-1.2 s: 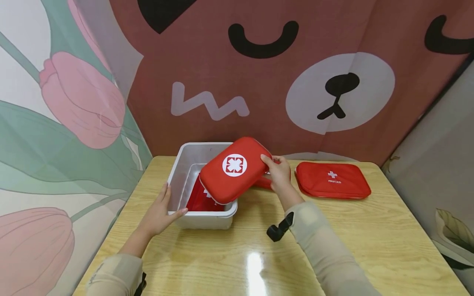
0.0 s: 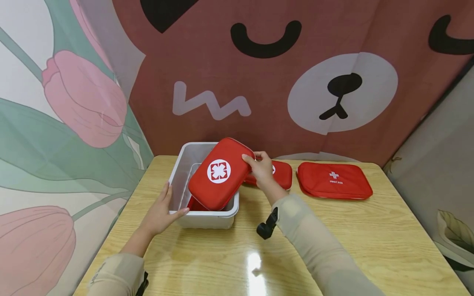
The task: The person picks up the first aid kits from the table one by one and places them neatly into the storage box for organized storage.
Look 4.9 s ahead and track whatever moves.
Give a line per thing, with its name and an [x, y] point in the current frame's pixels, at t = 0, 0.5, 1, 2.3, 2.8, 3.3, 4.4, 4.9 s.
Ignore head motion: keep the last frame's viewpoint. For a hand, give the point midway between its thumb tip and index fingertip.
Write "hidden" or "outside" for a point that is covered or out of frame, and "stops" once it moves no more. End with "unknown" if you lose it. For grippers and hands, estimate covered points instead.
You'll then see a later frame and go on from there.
red hard first aid case with round logo: [221, 173] [219, 174] [216, 176] [210, 181] [210, 182] [210, 186] stops
right hand: [249, 155] [246, 155] [243, 156] [230, 158] [226, 159] [222, 163] stops

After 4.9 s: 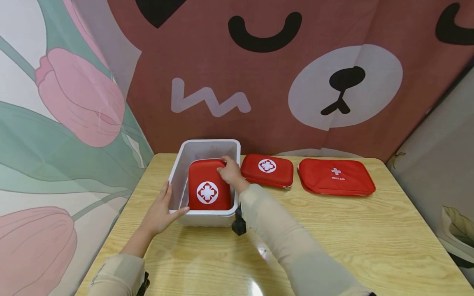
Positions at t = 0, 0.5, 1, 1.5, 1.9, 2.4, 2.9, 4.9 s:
right hand: [220, 163] [218, 164] [227, 158] [242, 159] [257, 164] [272, 172] [284, 179] [286, 183]

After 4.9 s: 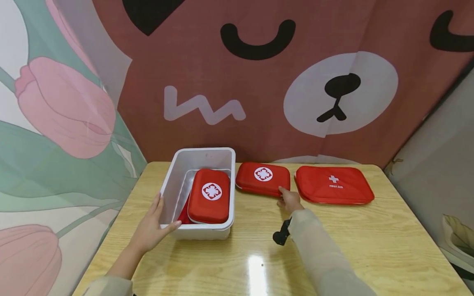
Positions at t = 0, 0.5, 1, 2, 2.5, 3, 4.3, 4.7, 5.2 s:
red hard first aid case with round logo: [263, 178] [263, 180] [262, 179] [271, 178] [273, 170] [269, 161] [225, 170] [219, 173] [213, 178]
right hand: [283, 190] [279, 191] [279, 191] [297, 182] [300, 178] [297, 168] [256, 163] [251, 164] [243, 165]

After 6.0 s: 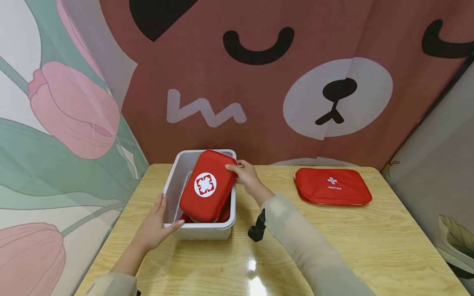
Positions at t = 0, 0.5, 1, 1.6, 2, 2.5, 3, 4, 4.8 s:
red hard first aid case with round logo: [207, 186] [203, 191] [200, 193] [194, 193] [206, 195] stops
right hand: [230, 165] [219, 164] [217, 167] [218, 174] [226, 168] [245, 166] [260, 173] [292, 187] [315, 205]

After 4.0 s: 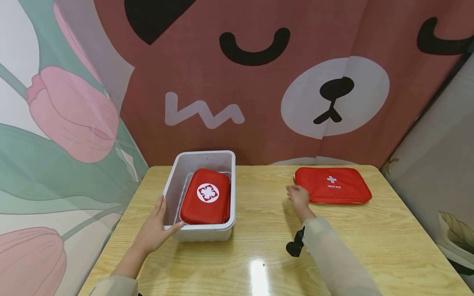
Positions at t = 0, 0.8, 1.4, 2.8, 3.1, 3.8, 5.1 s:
red soft first aid pouch with white cross: [333, 185] [333, 185] [333, 185] [331, 186] [333, 185] [324, 180] [272, 170]
right hand: [291, 187] [314, 204] [323, 199] [327, 200] [321, 196] [330, 190] [287, 183]

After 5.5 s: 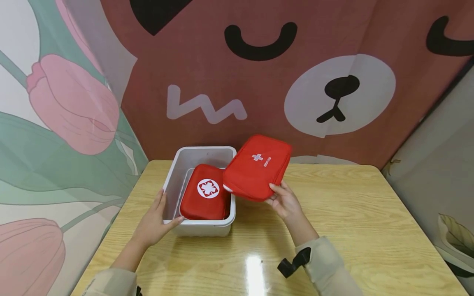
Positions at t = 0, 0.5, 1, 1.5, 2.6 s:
red soft first aid pouch with white cross: [258, 167] [235, 168] [217, 174] [212, 175] hidden
right hand: [273, 179] [254, 179] [237, 183] [230, 182] unknown

